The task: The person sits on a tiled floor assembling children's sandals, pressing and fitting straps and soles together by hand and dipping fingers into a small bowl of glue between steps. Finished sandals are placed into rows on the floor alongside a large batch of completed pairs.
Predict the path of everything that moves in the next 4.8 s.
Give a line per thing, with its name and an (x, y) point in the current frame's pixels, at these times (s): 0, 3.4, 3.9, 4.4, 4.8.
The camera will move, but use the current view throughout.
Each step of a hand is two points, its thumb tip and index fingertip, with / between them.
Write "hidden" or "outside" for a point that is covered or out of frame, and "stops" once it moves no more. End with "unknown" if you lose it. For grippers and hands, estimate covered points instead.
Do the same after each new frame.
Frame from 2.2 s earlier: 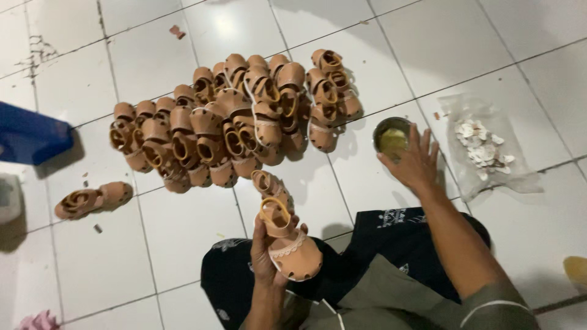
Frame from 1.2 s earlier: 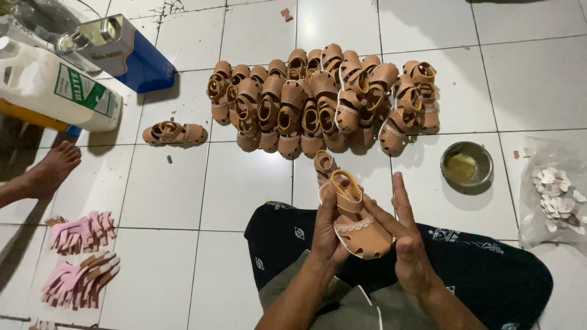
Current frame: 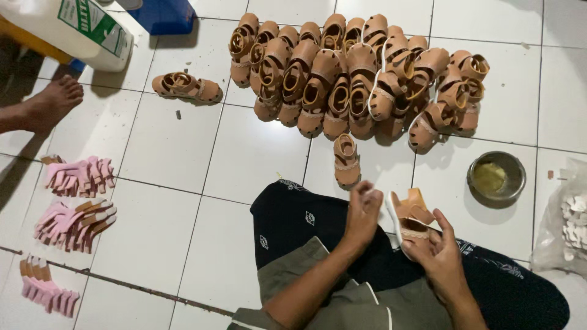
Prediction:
tan child's sandal with lace trim: (411, 220) (196, 119) (199, 112) stops
tan child's sandal with lace trim: (347, 160) (159, 114) (164, 106) stops
left hand: (384, 195)/(368, 183) (184, 121)/(160, 121) (217, 130)/(213, 127) (363, 205)/(359, 197) (405, 219)/(400, 201)

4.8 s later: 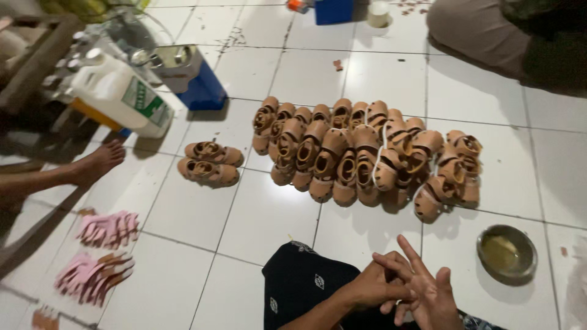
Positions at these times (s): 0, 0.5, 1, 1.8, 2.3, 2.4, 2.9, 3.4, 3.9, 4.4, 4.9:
tan child's sandal with lace trim: (290, 136) (290, 136) (296, 142) (410, 254) (392, 284) (390, 281) (404, 298) (403, 297) (405, 299) (404, 306) (405, 304)
tan child's sandal with lace trim: (282, 169) (284, 167) (287, 166) (364, 241) stops
left hand: (410, 292)/(405, 272) (308, 178)/(295, 159) (287, 181)/(288, 163) (393, 244)/(390, 227) (400, 259)/(394, 249) (401, 259)/(392, 250) (407, 263)/(410, 264) (413, 277)/(407, 261) (423, 288)/(409, 261) (414, 287)/(409, 268) (385, 265)/(409, 268)
right hand: (452, 263)/(400, 236) (417, 237)/(423, 220) (400, 245)/(416, 218) (439, 269)/(444, 250) (409, 289)/(414, 266) (413, 296)/(417, 279) outside/(472, 303) (445, 318)/(466, 283) (442, 315)/(462, 291) (436, 306)/(458, 277) (411, 305)/(450, 274)

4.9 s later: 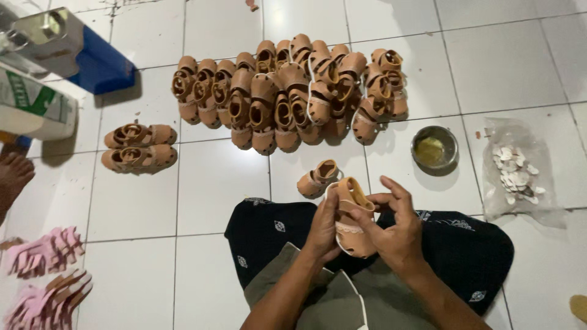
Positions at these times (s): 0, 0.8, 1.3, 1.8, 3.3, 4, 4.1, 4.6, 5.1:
tan child's sandal with lace trim: (353, 218) (316, 210) (321, 208) (325, 214) (322, 193) (278, 167) (246, 168) (212, 187) (217, 190)
tan child's sandal with lace trim: (317, 180) (317, 180) (317, 180) (317, 180) hidden (321, 179) (319, 179) (317, 179) (309, 228)
left hand: (328, 190)/(351, 186) (297, 180)/(321, 171) (287, 181)/(319, 167) (290, 191)/(316, 176) (282, 190)/(292, 177) (271, 179)/(264, 174) (239, 177)/(234, 173) (223, 191)/(220, 185) (281, 189)/(321, 186)
right hand: (356, 216)/(383, 178) (417, 156)/(432, 158) (402, 220)/(353, 190) (388, 235)/(337, 200) (336, 221)/(338, 186) (324, 183)/(341, 157) (320, 185)/(333, 154) (326, 187)/(326, 151) (320, 227)/(334, 182)

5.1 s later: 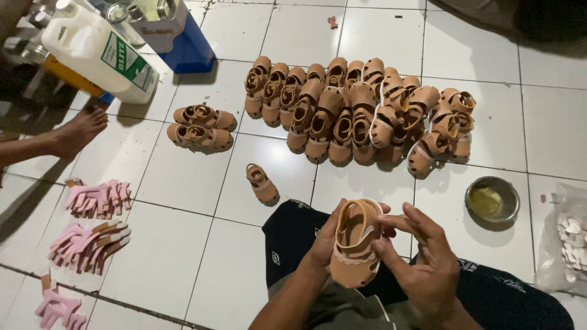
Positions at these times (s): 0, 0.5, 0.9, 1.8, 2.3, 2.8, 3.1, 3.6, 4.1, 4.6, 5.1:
tan child's sandal with lace trim: (356, 243) (362, 241) (360, 249) (371, 261) (372, 228) (374, 215) (378, 214) (388, 232) (392, 227) (392, 232) (391, 232)
left hand: (342, 198)/(385, 205) (334, 197)/(363, 202) (338, 196)/(378, 212) (357, 206)/(399, 234) (351, 195)/(371, 200) (352, 185)/(376, 189) (353, 185)/(376, 186) (355, 191)/(385, 188) (361, 195)/(377, 191) (372, 196)/(379, 197) (373, 197)/(380, 199)
right hand: (380, 244)/(408, 204) (385, 237)/(399, 211) (400, 260)/(418, 229) (398, 248)/(411, 226) (421, 205)/(431, 186) (476, 198)/(511, 194) (470, 203)/(477, 213) (487, 276)/(409, 217) (451, 277)/(408, 218) (414, 284)/(408, 223) (426, 284)/(418, 227)

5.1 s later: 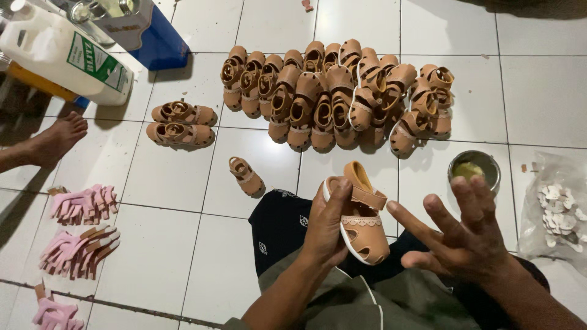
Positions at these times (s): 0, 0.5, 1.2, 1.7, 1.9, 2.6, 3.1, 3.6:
tan child's sandal with lace trim: (247, 177) (247, 177) (247, 177) (247, 177) (247, 177) (243, 170) (268, 185) (279, 186)
tan child's sandal with lace trim: (360, 215) (355, 214) (356, 213) (359, 211) (366, 207) (371, 189) (344, 210) (334, 210)
left hand: (343, 181)/(352, 183) (336, 178)/(352, 184) (336, 178)/(357, 182) (337, 183)/(345, 185) (345, 190)/(337, 180) (254, 176)/(231, 171) (226, 179)/(253, 166) (243, 178)/(268, 165)
right hand: (397, 262)/(387, 208) (426, 200)/(436, 171) (448, 181)/(461, 182) (401, 219)/(401, 195) (369, 237)/(390, 186) (364, 217)/(392, 174) (345, 237)/(375, 180) (329, 240)/(363, 185)

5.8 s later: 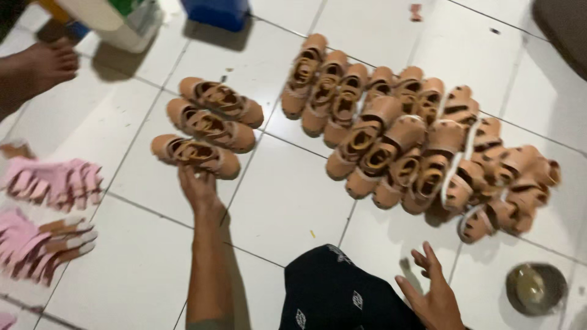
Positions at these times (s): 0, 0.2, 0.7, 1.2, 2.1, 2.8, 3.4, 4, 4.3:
tan child's sandal with lace trim: (310, 55) (310, 55) (310, 55) (294, 46) (447, 283) (459, 302) outside outside outside
tan child's sandal with lace trim: (295, 97) (295, 97) (300, 84) (285, 80) (441, 282) outside stops
left hand: (183, 163)/(180, 155) (212, 166)/(199, 155) (318, 81)/(310, 57) (291, 57)/(289, 51) (425, 291)/(439, 279) (498, 325)/(483, 305) outside outside/(488, 316) outside
right hand: (400, 278)/(431, 243) (412, 280)/(445, 247) (408, 260)/(435, 237) unknown

